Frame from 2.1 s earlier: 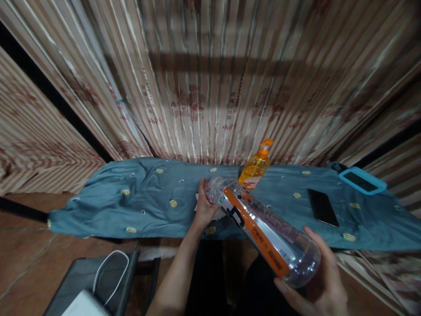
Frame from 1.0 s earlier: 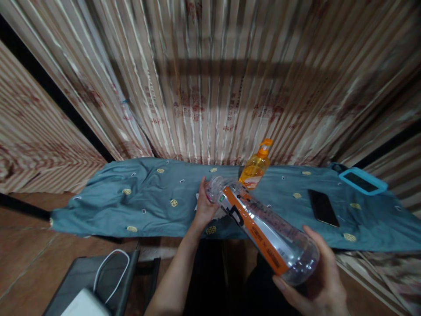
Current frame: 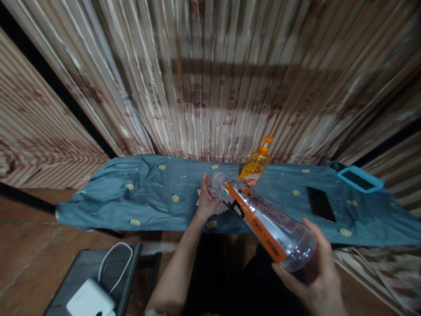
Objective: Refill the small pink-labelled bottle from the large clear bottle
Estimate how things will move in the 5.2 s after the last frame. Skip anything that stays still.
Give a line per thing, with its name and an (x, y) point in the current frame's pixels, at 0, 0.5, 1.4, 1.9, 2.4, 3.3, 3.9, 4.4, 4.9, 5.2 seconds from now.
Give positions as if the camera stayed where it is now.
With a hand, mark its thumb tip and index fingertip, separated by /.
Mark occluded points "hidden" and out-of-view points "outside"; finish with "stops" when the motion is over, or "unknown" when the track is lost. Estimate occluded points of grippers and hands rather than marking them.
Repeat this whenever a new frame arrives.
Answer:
right hand: (272, 252)/(300, 219) (274, 249)/(300, 216) (273, 250)/(310, 216) (269, 249)/(310, 214) (271, 248)/(305, 215) (272, 245)/(306, 212) (274, 245)/(308, 210) (273, 245)/(308, 210) (272, 245)/(304, 213) (273, 245)/(306, 213)

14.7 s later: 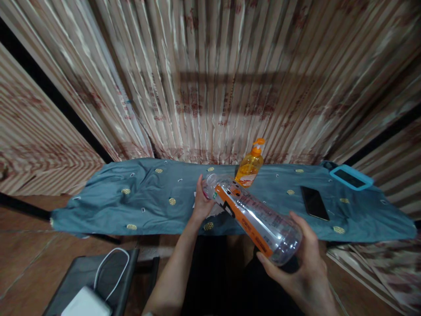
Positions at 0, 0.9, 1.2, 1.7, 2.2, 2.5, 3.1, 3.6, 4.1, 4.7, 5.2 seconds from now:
right hand: (261, 245)/(290, 212) (265, 239)/(290, 207) (267, 238)/(294, 205) (269, 237)/(295, 203) (268, 244)/(295, 207) stops

